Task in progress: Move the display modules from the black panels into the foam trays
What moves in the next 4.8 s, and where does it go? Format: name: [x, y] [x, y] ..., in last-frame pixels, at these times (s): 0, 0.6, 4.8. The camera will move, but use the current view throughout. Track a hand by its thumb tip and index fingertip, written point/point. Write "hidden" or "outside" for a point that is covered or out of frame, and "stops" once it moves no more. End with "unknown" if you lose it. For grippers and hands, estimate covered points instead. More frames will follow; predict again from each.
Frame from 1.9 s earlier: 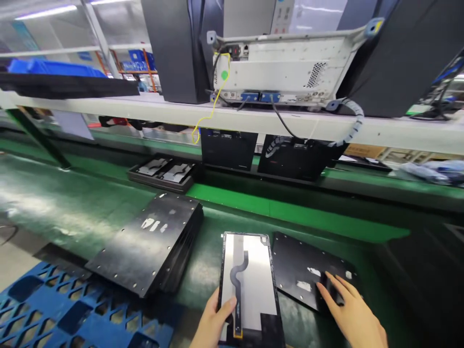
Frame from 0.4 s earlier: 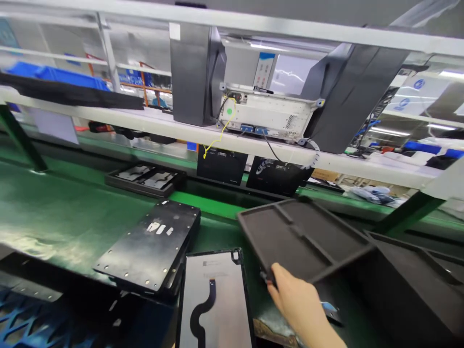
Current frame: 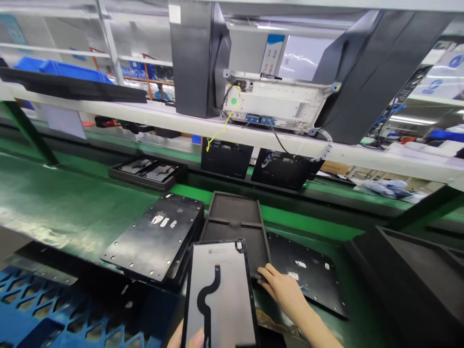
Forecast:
display module with ribbon cable: hidden [252, 249] [295, 219]
black panel with edge holes: [304, 274] [304, 274] [277, 305]

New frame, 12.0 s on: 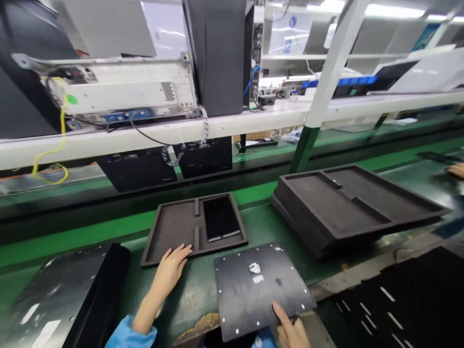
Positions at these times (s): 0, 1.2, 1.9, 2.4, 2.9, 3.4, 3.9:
black panel with edge holes: hidden [252, 279] [253, 282] [254, 282] [250, 280] [249, 290] [242, 282]
thin black pry tool: hidden [279, 316] hidden hidden hidden [278, 251] [272, 239]
left hand: [185, 257]/[194, 250] [268, 306]/[262, 276] [265, 265]/[254, 245] [265, 266]/[254, 244] [266, 317]/[277, 287] [260, 265]/[269, 251] [253, 253]/[267, 242]

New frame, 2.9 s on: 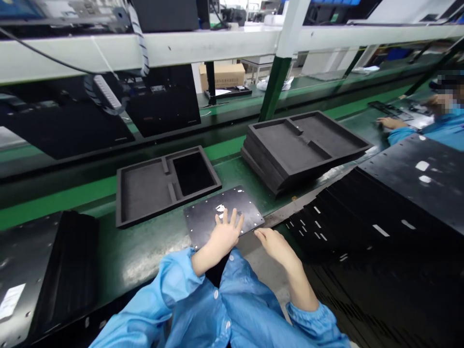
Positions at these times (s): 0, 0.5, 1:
thin black pry tool: hidden [243, 190] [238, 181]
left hand: [235, 238]/[244, 218] [227, 203]/[237, 192] [221, 194]/[235, 186]
right hand: [256, 232]/[257, 243] [250, 231]/[250, 229] [230, 231]/[221, 217]

